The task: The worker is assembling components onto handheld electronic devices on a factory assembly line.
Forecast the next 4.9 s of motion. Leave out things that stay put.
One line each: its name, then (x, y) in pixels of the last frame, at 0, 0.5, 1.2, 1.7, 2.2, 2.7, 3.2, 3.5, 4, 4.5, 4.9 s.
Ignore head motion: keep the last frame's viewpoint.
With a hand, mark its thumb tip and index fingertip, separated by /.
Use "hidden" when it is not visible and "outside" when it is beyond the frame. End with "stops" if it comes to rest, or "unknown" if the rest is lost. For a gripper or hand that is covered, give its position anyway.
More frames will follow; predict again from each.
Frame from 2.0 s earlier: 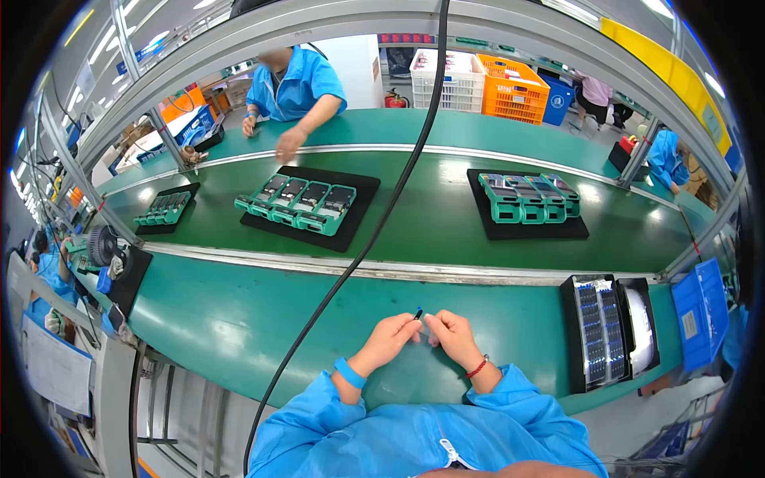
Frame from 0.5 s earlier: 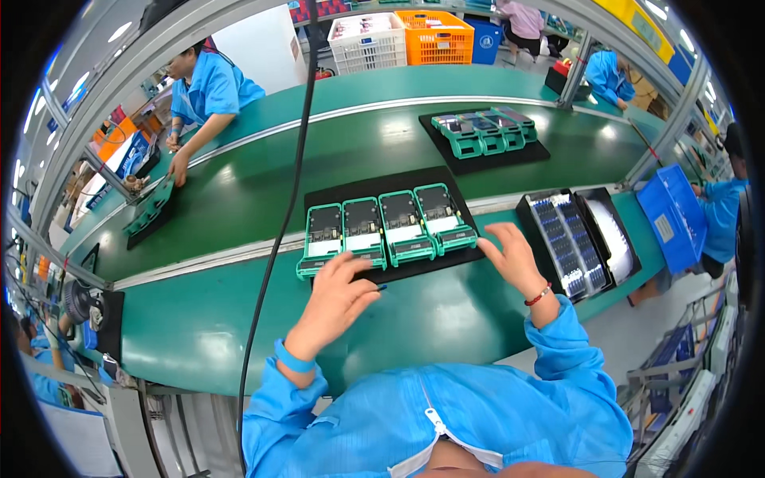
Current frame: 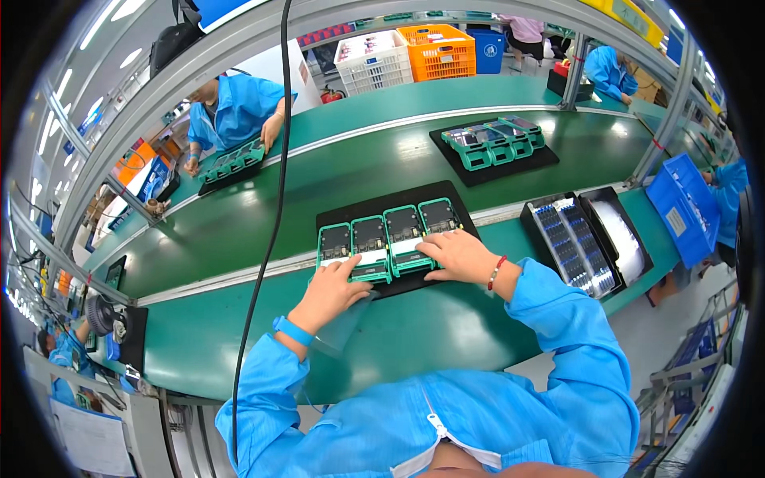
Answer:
green handheld terminal: (335, 249) (343, 251) (389, 256) (393, 259) (390, 258) (385, 241) stops
green handheld terminal: (371, 246) (379, 243) (348, 245) stops
green handheld terminal: (406, 237) (413, 233) (463, 213) (458, 219) stops
green handheld terminal: (441, 225) (448, 221) (432, 237) (430, 239) (423, 229) stops
clear plastic backing sheet: (347, 320) (358, 303) (352, 279) (361, 295) (369, 306) (369, 313) (400, 312) (350, 303) (346, 307) (354, 301) (410, 304)
left hand: (363, 294)/(367, 286) (369, 281)/(370, 276) (343, 274)/(353, 269) (345, 278)/(357, 280) (355, 288)/(362, 288) (351, 286)/(358, 285) (394, 301)/(392, 305) (349, 300)/(347, 311) (350, 298)/(339, 301) (351, 293)/(341, 293) (404, 302)/(397, 299)
right hand: (428, 274)/(423, 245) (427, 264)/(425, 237) (472, 236)/(457, 237) (451, 274)/(456, 225) (416, 304)/(395, 259) (405, 277)/(393, 238) (404, 291)/(403, 282) (387, 266)/(390, 261) (359, 258)/(361, 255) (355, 255)/(361, 246) (417, 290)/(413, 287)

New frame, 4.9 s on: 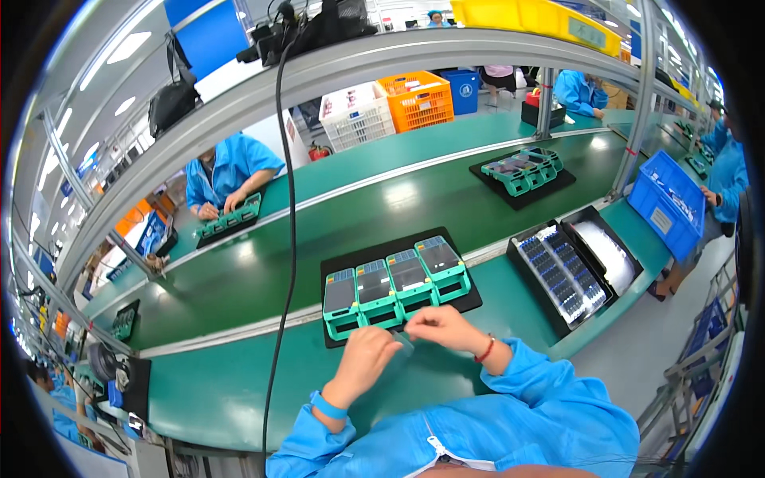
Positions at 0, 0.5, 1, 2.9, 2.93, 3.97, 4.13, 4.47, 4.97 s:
clear plastic backing sheet: (403, 347) (478, 287) (623, 220) hidden hidden hidden hidden hidden hidden
black bag with strap: (173, 105) (173, 105) (173, 105) (288, 40) (284, 38) (220, 77) (182, 98) (171, 111) (155, 110)
left hand: (396, 345)/(390, 343) (401, 331)/(401, 334) (354, 331)/(358, 331) outside outside (244, 48)/(237, 52) (201, 79)/(199, 77) (183, 101)/(180, 88) (387, 243)/(388, 220)
right hand: (408, 334)/(404, 332) (505, 278)/(500, 275) (631, 224)/(632, 215) (478, 368)/(479, 361) (477, 368)/(479, 362) (480, 369)/(483, 363) (479, 366)/(482, 361) (481, 371)/(485, 366) (495, 354)/(499, 349)

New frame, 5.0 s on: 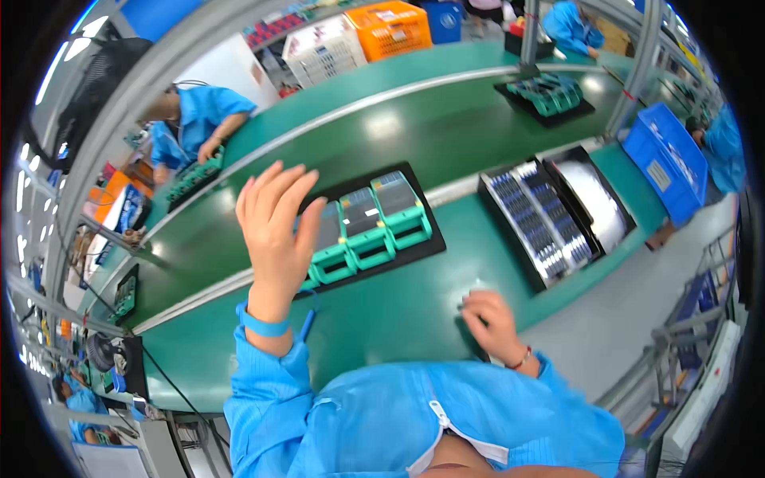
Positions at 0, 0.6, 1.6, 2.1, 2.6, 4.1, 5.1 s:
sheet of black stickers with blue tabs: hidden (535, 229) (540, 220) (535, 210) (531, 165) (390, 341) (343, 330)
left hand: (314, 201)/(310, 175) (166, 347)/(152, 337) unknown
right hand: (464, 316)/(468, 310) (552, 214)/(553, 210) (510, 234)/(534, 221) (517, 225)/(536, 219) (537, 196)/(533, 179) (351, 335)/(355, 329) (349, 298)/(351, 288)

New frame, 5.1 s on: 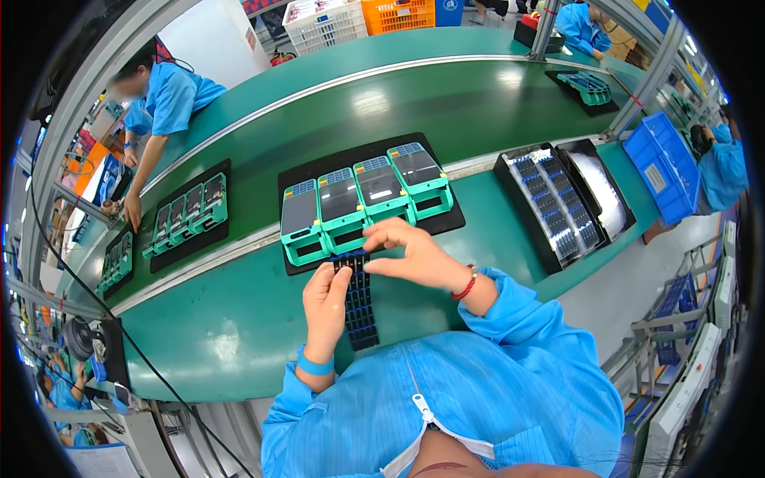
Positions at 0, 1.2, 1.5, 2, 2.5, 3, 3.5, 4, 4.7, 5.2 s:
sheet of black stickers with blue tabs: (357, 301) (339, 275) (326, 290) (374, 253) (380, 252) (373, 275) (421, 238) (425, 239) (425, 235) (282, 283)
left hand: (346, 271)/(350, 268) (341, 266)/(333, 267) (325, 255)/(325, 256) (370, 249)/(367, 246) (379, 249)/(371, 249) (371, 235)/(369, 242) (421, 227)/(410, 227) (425, 230)/(414, 230) (426, 230)/(417, 227) (264, 238)/(271, 238)
right hand: (372, 266)/(372, 255) (350, 213)/(351, 194) (354, 233)/(353, 221) (399, 199)/(404, 196) (396, 194)/(404, 171) (392, 231)/(397, 226) (437, 178)/(441, 176) (438, 183)/(441, 183) (439, 187)/(442, 165) (440, 189)/(437, 168)

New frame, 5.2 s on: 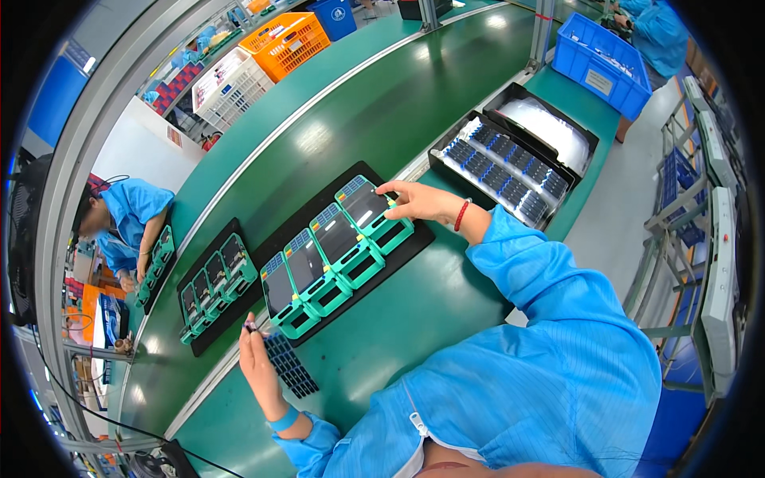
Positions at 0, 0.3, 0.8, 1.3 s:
black foam tray: (338, 251) (338, 251) (338, 251) (325, 207)
sheet of black stickers with blue tabs: (288, 362) (298, 366) (314, 358) (307, 352)
right hand: (386, 215)/(377, 193) (384, 217)/(379, 193) (372, 263)/(372, 283) (340, 221)/(340, 227)

